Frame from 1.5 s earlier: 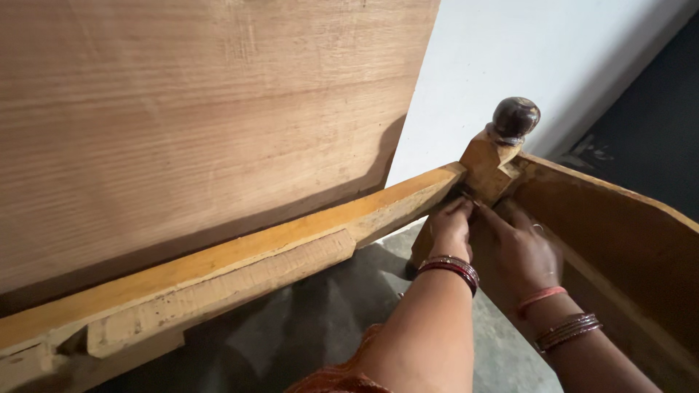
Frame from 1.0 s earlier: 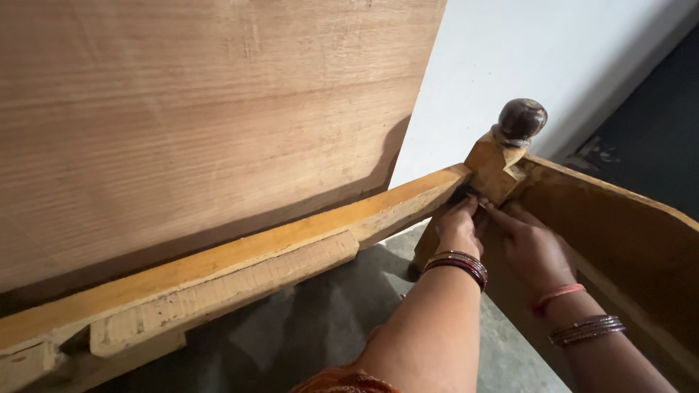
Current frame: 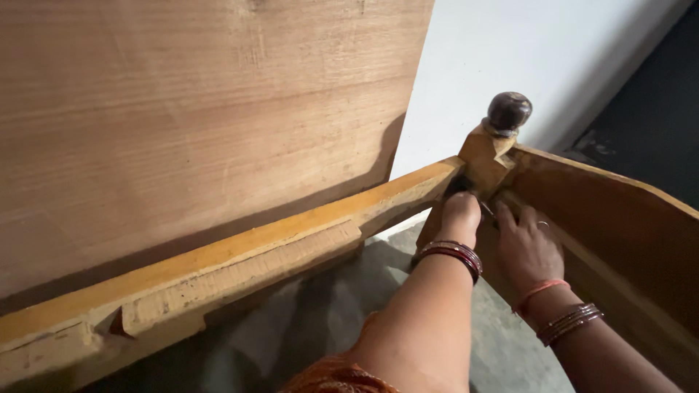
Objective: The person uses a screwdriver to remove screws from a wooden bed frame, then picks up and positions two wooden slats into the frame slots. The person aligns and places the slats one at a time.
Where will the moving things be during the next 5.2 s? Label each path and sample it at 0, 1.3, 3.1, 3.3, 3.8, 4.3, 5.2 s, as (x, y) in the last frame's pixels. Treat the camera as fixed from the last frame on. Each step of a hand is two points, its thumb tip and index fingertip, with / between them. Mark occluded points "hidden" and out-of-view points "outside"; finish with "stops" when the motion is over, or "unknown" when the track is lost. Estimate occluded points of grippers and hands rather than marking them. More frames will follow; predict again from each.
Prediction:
green-handled screwdriver: (487, 210) (545, 203) (568, 222) (569, 212) (624, 218) outside outside
left hand: (469, 199)/(477, 204) (538, 241)/(543, 201) (572, 214)/(576, 220) (582, 206)/(578, 202) (610, 241)/(629, 217) outside outside
right hand: (505, 237)/(501, 207) (554, 260)/(562, 209) (570, 236)/(581, 212) (576, 234)/(586, 211) (614, 256)/(634, 232) outside outside

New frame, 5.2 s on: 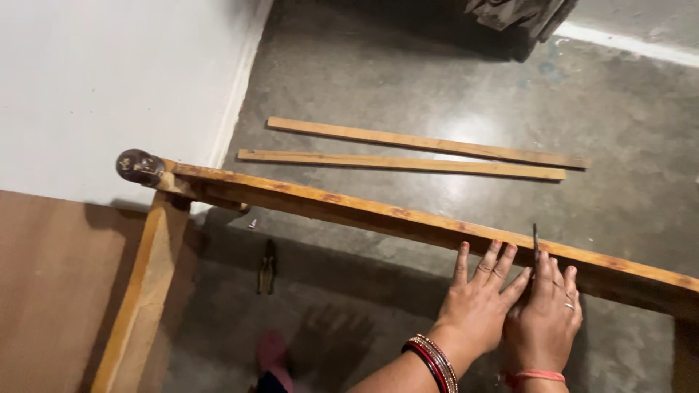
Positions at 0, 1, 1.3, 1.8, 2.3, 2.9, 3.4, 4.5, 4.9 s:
green-handled screwdriver: (535, 242) hidden hidden hidden hidden hidden (501, 140) stops
left hand: (505, 307)/(528, 268) (534, 231)/(537, 200) (530, 237)/(530, 199) (521, 214)/(521, 185) (500, 190)/(500, 159) (494, 195)/(495, 165) (494, 197)/(492, 171) (478, 246)/(479, 224) (474, 258)/(473, 241)
right hand: (524, 279)/(544, 252) (540, 210)/(542, 199) (532, 210)/(535, 191) (522, 198)/(532, 174) (501, 192)/(514, 166) (496, 191)/(506, 165) (492, 198)/(498, 172) (482, 243)/(481, 222) (476, 255)/(476, 234)

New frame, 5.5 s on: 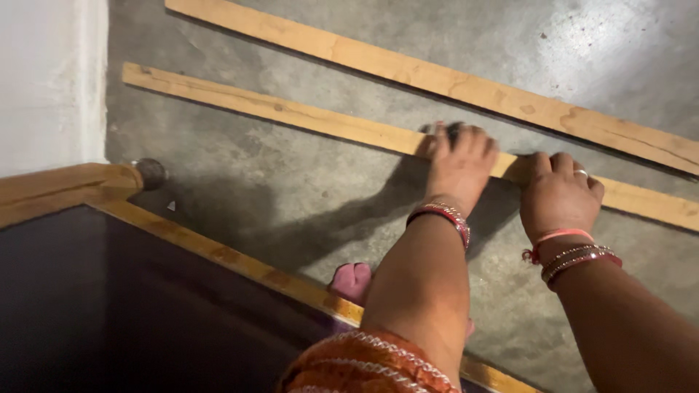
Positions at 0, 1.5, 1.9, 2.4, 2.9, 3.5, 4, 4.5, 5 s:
left hand: (482, 165)/(489, 137) (542, 87)/(520, 99) (608, 48)/(570, 61) outside/(562, 2) outside unknown
right hand: (535, 182)/(541, 161) (659, 122)/(625, 126) outside/(682, 83) outside outside outside unknown

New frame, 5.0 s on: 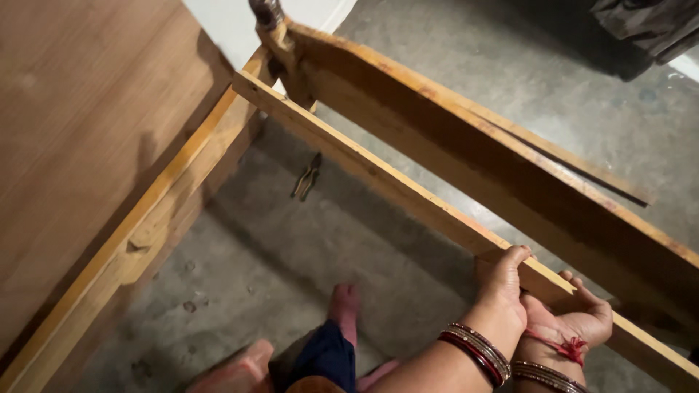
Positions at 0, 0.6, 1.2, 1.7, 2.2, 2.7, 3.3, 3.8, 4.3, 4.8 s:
long wooden slat with a crack: (470, 235) (420, 286) (401, 294) (393, 295) (385, 297) (380, 296) (370, 311) (365, 331) (376, 320) (361, 297)
left hand: (528, 247)/(520, 246) (459, 295)/(452, 291) (435, 298)/(426, 295) (430, 301)/(424, 298) (426, 312)/(420, 307) (443, 330)/(441, 326) (407, 339)/(392, 329) (414, 363)/(413, 358) (395, 346)/(381, 336) (398, 329)/(388, 320)
right hand: (589, 291)/(581, 281) (514, 331)/(511, 321) (490, 328)/(485, 323) (486, 330)/(480, 323) (501, 345)/(481, 342) (494, 371)/(488, 357) (475, 370)/(467, 356) (478, 376)/(469, 364) (475, 364)/(456, 350) (469, 339)/(447, 332)

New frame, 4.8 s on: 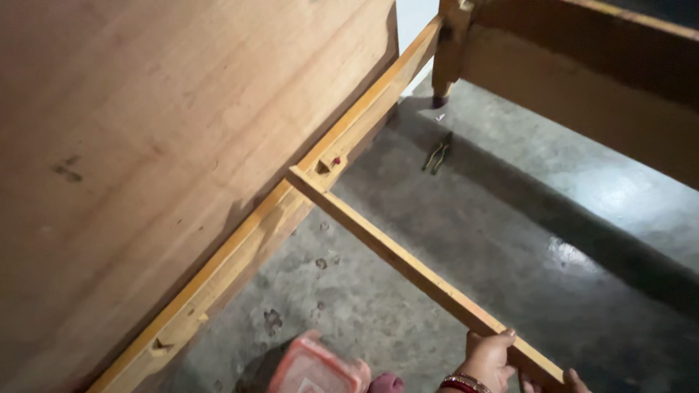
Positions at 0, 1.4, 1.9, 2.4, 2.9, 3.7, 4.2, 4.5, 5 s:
long wooden slat with a crack: (459, 306) (483, 312) (489, 336) (492, 336) (502, 340) (489, 336) stops
left hand: (511, 333)/(492, 328) (516, 327)/(516, 323) (496, 335)/(492, 327) (499, 341)/(493, 330) (496, 336)/(486, 327) (495, 339)/(485, 332) (495, 340)/(482, 333) (496, 343)/(481, 335) (506, 336)/(491, 337)
right hand: (571, 364)/(542, 357) (588, 382)/(566, 361) (564, 384)/(546, 377) outside outside outside/(568, 392) outside outside outside/(559, 388)

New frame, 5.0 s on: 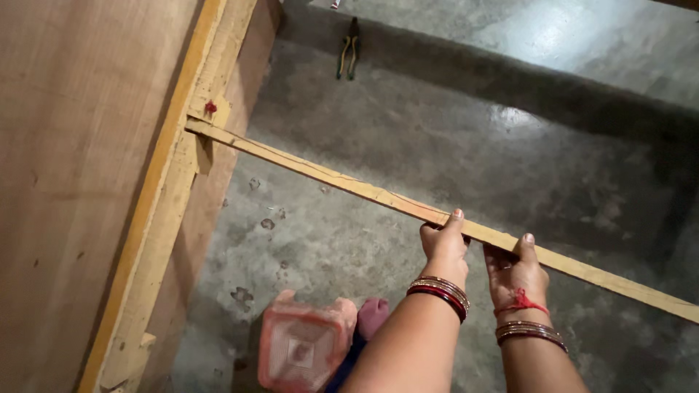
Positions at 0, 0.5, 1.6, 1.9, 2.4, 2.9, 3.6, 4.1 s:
long wooden slat with a crack: (439, 218) (434, 219) (429, 222) (429, 222) (429, 222) (442, 242) (432, 249) (426, 242)
left hand: (457, 211)/(444, 217) (459, 213)/(450, 219) (448, 214)/(462, 229) (444, 200)/(459, 206) (454, 203)/(467, 198) (464, 252)/(466, 244) (467, 256)/(462, 255) (465, 256)/(462, 233)
right hand: (531, 239)/(513, 237) (529, 241)/(514, 239) (520, 238)/(508, 247) (539, 220)/(516, 227) (545, 211)/(517, 205) (467, 260)/(477, 229) (477, 274)/(479, 259) (470, 272)/(475, 246)

